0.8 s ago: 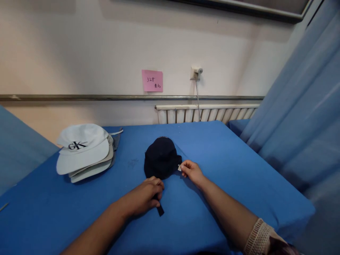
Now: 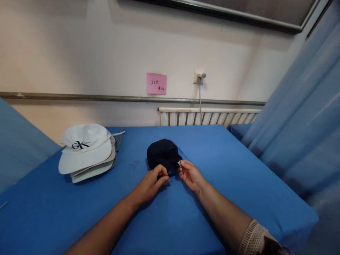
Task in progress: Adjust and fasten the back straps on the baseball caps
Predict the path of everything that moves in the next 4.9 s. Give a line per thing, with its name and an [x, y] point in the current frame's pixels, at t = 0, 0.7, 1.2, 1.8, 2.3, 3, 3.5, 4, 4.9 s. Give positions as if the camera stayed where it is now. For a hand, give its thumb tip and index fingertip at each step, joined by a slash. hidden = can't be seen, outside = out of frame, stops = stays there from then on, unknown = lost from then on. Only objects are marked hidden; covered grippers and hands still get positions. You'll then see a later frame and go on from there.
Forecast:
left hand: [169, 177]/[168, 177] [165, 171]/[164, 174] [165, 172]/[163, 177] stops
right hand: [180, 162]/[181, 165] [172, 168]/[173, 169] [171, 170]/[172, 170] [170, 171]/[170, 171] [170, 171]/[170, 172] [169, 172]/[169, 172] [169, 173]/[169, 174] [171, 171]/[171, 172] [171, 170]/[172, 172]

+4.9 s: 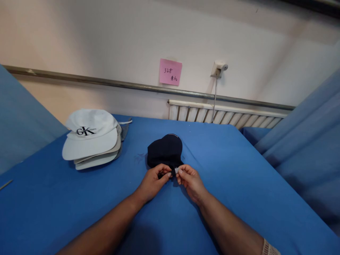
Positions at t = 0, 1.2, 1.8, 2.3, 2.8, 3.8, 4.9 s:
navy baseball cap: [165, 152] [165, 152] [163, 158] [162, 159] [168, 156] stops
left hand: [172, 174]/[172, 172] [168, 174]/[172, 169] [145, 159]/[145, 157] [144, 173]/[148, 168] [152, 171]/[149, 170] [155, 170]/[155, 171] [157, 170]/[154, 173]
right hand: [178, 170]/[178, 171] [181, 167]/[181, 171] [178, 171]/[178, 175] [172, 185]/[170, 186] [183, 167]/[183, 169] stops

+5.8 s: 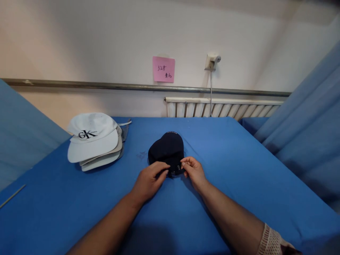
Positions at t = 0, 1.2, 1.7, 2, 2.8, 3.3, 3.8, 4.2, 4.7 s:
left hand: [166, 172]/[170, 168] [169, 168]/[168, 169] [169, 168]/[170, 163] [168, 171]/[170, 166] [170, 171]/[171, 166] [169, 169]/[169, 167] [161, 166]/[159, 166] [165, 167]/[162, 166] [168, 168]/[164, 165]
right hand: [182, 163]/[182, 163] [176, 163]/[179, 165] [171, 169]/[175, 166] [174, 170]/[179, 167] [174, 164]/[175, 168] [174, 165]/[176, 168] [171, 174]/[173, 170] [172, 170]/[171, 168] [171, 167]/[173, 168]

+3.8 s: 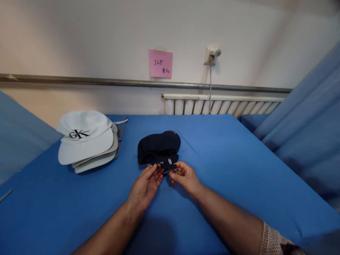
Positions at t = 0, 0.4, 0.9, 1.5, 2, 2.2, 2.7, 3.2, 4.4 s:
left hand: [158, 167]/[157, 166] [162, 167]/[160, 167] [166, 169]/[162, 165] [163, 168]/[158, 172] [165, 168]/[164, 169] [164, 167]/[164, 168] [166, 167]/[164, 169] [166, 167]/[164, 169] [165, 168]/[161, 168]
right hand: [169, 175]/[171, 170] [170, 171]/[169, 169] [169, 168]/[172, 168] [169, 171]/[173, 173] [169, 170]/[171, 171] [172, 165]/[174, 167] stops

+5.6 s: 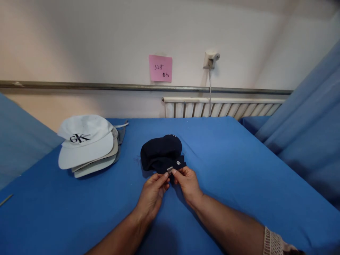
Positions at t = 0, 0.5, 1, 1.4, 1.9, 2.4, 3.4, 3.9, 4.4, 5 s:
left hand: [170, 175]/[167, 177] [169, 173]/[165, 175] [167, 174]/[161, 172] [169, 174]/[164, 173] [169, 172]/[166, 174] [168, 172]/[168, 175] [168, 173]/[167, 175] [165, 174]/[163, 175] [171, 177]/[168, 179] [174, 179]/[174, 182]
right hand: [171, 170]/[174, 174] [170, 173]/[172, 176] [175, 167]/[177, 167] [175, 170]/[177, 169] [172, 172]/[175, 172] [175, 169]/[179, 173] [173, 171]/[177, 173] [174, 173]/[177, 175] unknown

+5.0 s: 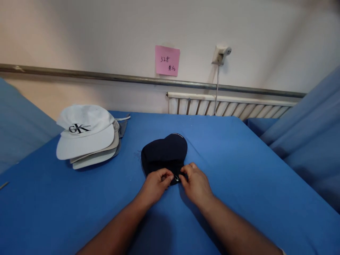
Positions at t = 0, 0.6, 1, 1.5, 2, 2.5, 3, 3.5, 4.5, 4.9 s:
left hand: [175, 177]/[175, 180] [175, 177]/[175, 177] [175, 177]/[173, 175] [175, 175]/[172, 177] [173, 174]/[168, 180] [176, 173]/[172, 178] [175, 173]/[173, 177] [175, 182]/[178, 174] [168, 172]/[167, 170] [173, 179]/[174, 173]
right hand: [183, 176]/[180, 173] [182, 176]/[181, 175] [182, 174]/[181, 176] [181, 174]/[181, 175] [181, 175]/[180, 175] [181, 174]/[180, 176] [181, 175]/[180, 176] [181, 169]/[182, 171] [177, 172]/[176, 171] [179, 169]/[180, 171]

